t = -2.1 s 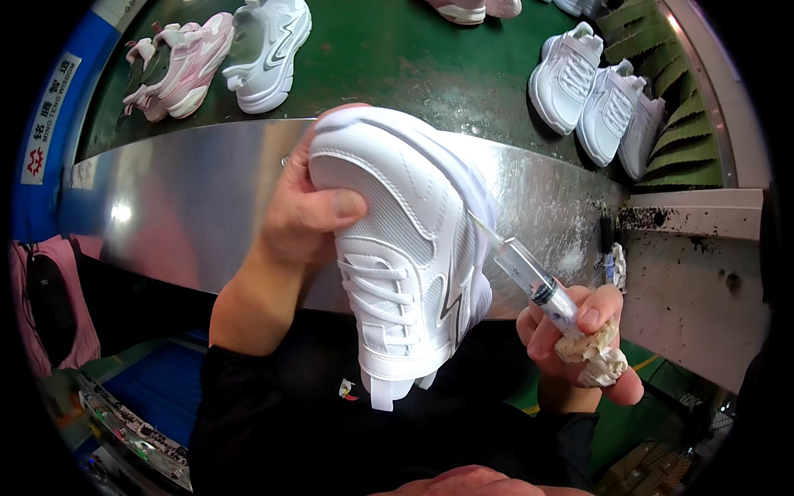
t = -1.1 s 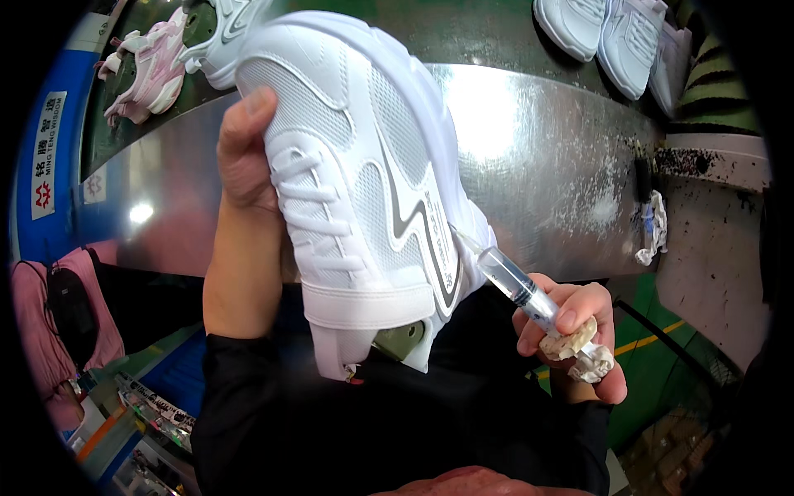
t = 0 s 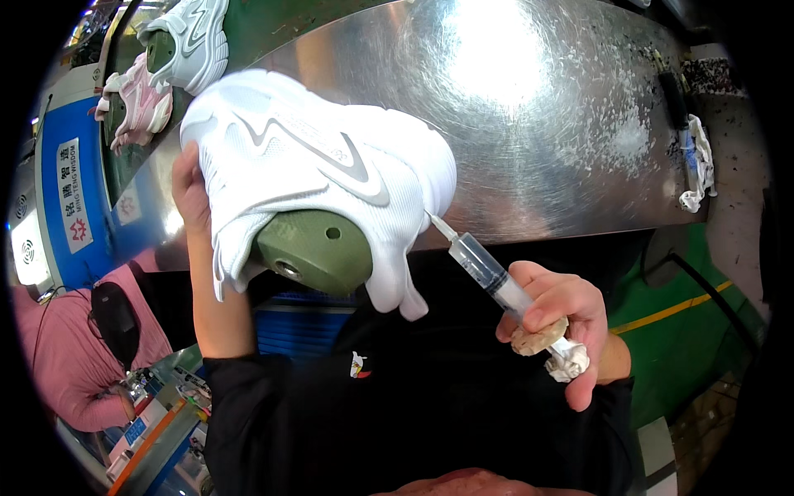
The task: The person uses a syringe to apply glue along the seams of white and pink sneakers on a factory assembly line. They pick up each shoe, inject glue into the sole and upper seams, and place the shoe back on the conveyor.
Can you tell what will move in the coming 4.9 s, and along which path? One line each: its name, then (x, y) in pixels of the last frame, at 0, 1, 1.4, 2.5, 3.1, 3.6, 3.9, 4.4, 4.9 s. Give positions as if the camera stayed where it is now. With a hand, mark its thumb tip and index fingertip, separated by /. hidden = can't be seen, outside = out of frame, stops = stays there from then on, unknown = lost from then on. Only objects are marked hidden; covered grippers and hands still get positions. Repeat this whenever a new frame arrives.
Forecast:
clear glue syringe: (499, 285) (440, 268) (428, 308) (567, 412) (546, 368) (548, 349) (618, 319) (618, 249) (491, 245)
white sneaker: (316, 186) (331, 217) (334, 218) (396, 210) (386, 179) (400, 160) (348, 207) (320, 223) (329, 241)
left hand: (188, 147)/(229, 115) (302, 331)/(320, 259) (343, 344)/(370, 270) (478, 292)/(517, 244) (496, 273)/(538, 238) (513, 252)/(550, 217) (375, 333)/(416, 267) (275, 334)/(301, 268) (272, 331)/(299, 270)
right hand: (576, 421)/(519, 323) (466, 411)/(445, 309) (465, 453)/(433, 353) outside/(534, 460) (491, 411)/(508, 401) (505, 399)/(517, 384) (529, 401)/(594, 351) (584, 356)/(626, 246) (654, 381)/(545, 263)

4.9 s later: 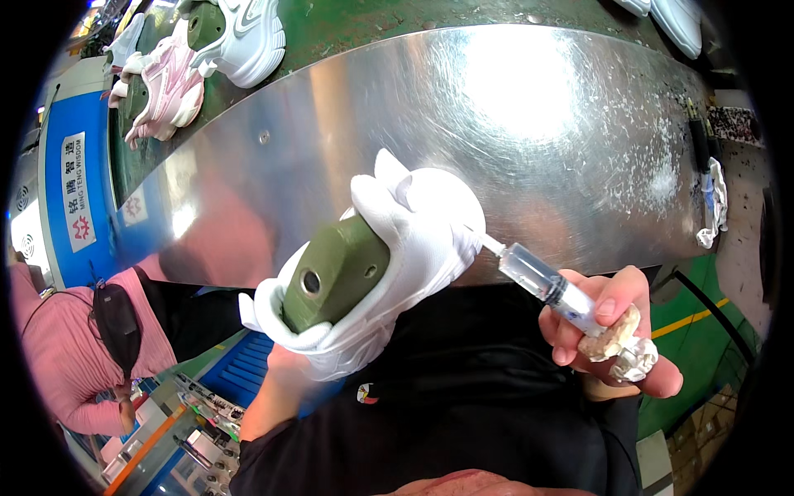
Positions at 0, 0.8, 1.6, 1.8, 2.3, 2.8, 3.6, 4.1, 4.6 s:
clear glue syringe: (556, 291) (525, 298) (504, 339) (497, 353) (479, 365) (464, 375) (645, 201) stops
white sneaker: (366, 267) (365, 267) (371, 264) (372, 263) (371, 260) (372, 269) (447, 75) outside outside
left hand: (306, 358)/(332, 294) (312, 339)/(319, 280) (308, 339)/(324, 286) (293, 349)/(319, 300) (301, 346)/(315, 287) (319, 358)/(329, 279) (380, 200)/(383, 123) (280, 68)/(235, 56) (234, 71)/(199, 37)
right hand: (676, 400)/(605, 311) (601, 450)/(558, 340) (518, 477)/(504, 390) (503, 481)/(494, 403) (476, 468)/(470, 409) (457, 453)/(453, 415) (596, 260)/(643, 201) (593, 268)/(639, 214) (585, 267)/(635, 206)

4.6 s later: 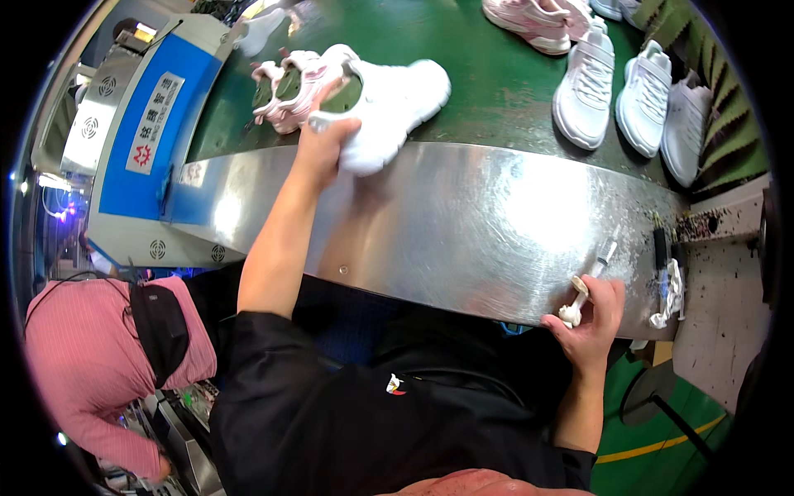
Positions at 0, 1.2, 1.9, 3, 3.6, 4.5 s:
clear glue syringe: (592, 277) (565, 281) (460, 228) (516, 253) (513, 279) (510, 342)
white sneaker: (378, 109) (390, 212) (363, 232) (362, 215) (398, 212) (424, 238)
left hand: (364, 124)/(345, 85) (375, 177)/(395, 127) (368, 253)/(392, 157) (370, 205)/(381, 130) (370, 167)/(395, 139) (362, 137)/(370, 143)
right hand: (542, 317)/(585, 279) (612, 428)/(591, 299) (634, 398)/(460, 240) (625, 394)/(537, 270) (591, 404)/(528, 297) (553, 443)/(521, 367)

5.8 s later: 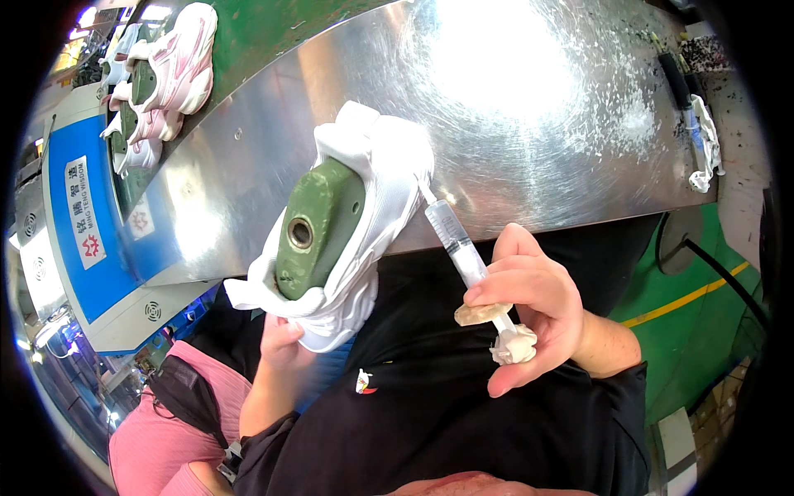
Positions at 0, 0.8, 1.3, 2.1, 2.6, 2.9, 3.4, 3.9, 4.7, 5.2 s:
clear glue syringe: (465, 257) (445, 301) (492, 372) (597, 408) (576, 381) (567, 373) (645, 280) (627, 278) (454, 263) (449, 268)
white sneaker: (341, 229) (347, 233) (362, 230) (427, 217) (430, 187) (429, 179) (402, 203) (416, 211) (383, 209) (390, 209)
left hand: (301, 327)/(309, 260) (359, 356)/(389, 275) (410, 355)/(438, 294) (511, 300)/(548, 261) (529, 283)/(561, 242) (530, 280)/(571, 241) (486, 317)/(523, 272) (478, 319)/(510, 295) (439, 235)/(466, 202) (455, 248)/(458, 207)
right hand: (485, 392)/(470, 298) (472, 437)/(452, 350) outside/(496, 419) outside/(566, 457) (520, 433)/(537, 416) (519, 412)/(534, 402) (575, 370)/(634, 308) (651, 437)/(648, 291) outside/(475, 323) outside/(462, 327)

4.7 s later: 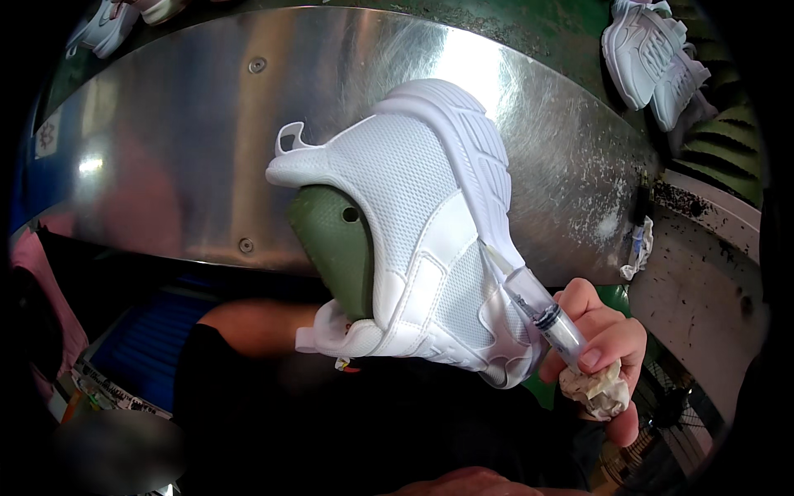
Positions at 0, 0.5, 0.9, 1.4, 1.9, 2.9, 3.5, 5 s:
clear glue syringe: (552, 322) (554, 327) (626, 262) (601, 282) (601, 328) (560, 360) (590, 278) (520, 288)
white sneaker: (416, 236) (412, 235) (428, 236) (412, 230) (408, 239) (393, 224) (370, 209) (370, 204)
left hand: (485, 282)/(504, 257) (483, 292)/(484, 254) (460, 311)/(447, 271) (453, 360)/(480, 336) (443, 355)/(468, 315) (432, 374)/(447, 343) (305, 351)/(337, 276) (312, 357)/(327, 270)
right hand: (625, 449)/(589, 364) (631, 454)/(591, 367) (659, 352)/(631, 260) (632, 348)/(605, 276) (614, 417)/(611, 326) (615, 462)/(580, 392) (578, 359)/(589, 277) (541, 427)/(533, 331)

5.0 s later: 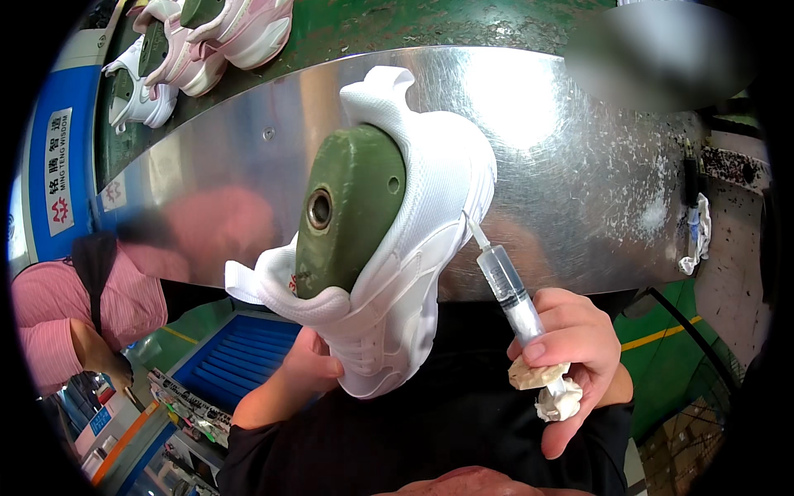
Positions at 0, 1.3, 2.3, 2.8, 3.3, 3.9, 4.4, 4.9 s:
clear glue syringe: (517, 308) (648, 283) (664, 286) (646, 312) (673, 325) (675, 375) (638, 365) (650, 323)
white sneaker: (378, 236) outside stops
pink and white sneaker: (246, 30) (246, 30) outside (389, 157) (427, 171) (459, 261) (459, 271) (445, 266)
left hand: (341, 368)/(369, 293) (575, 54)/(564, 49) (246, 17)/(229, 9) (300, 177)/(253, 85) (429, 26)/(420, 12) (397, 289)/(384, 57) (405, 335)/(394, 81) (379, 306)/(372, 55)
right hand: (537, 457)/(522, 355) (640, 327)/(636, 302) (657, 325)/(654, 315) (619, 369)/(642, 300) (646, 449)/(676, 332) unknown

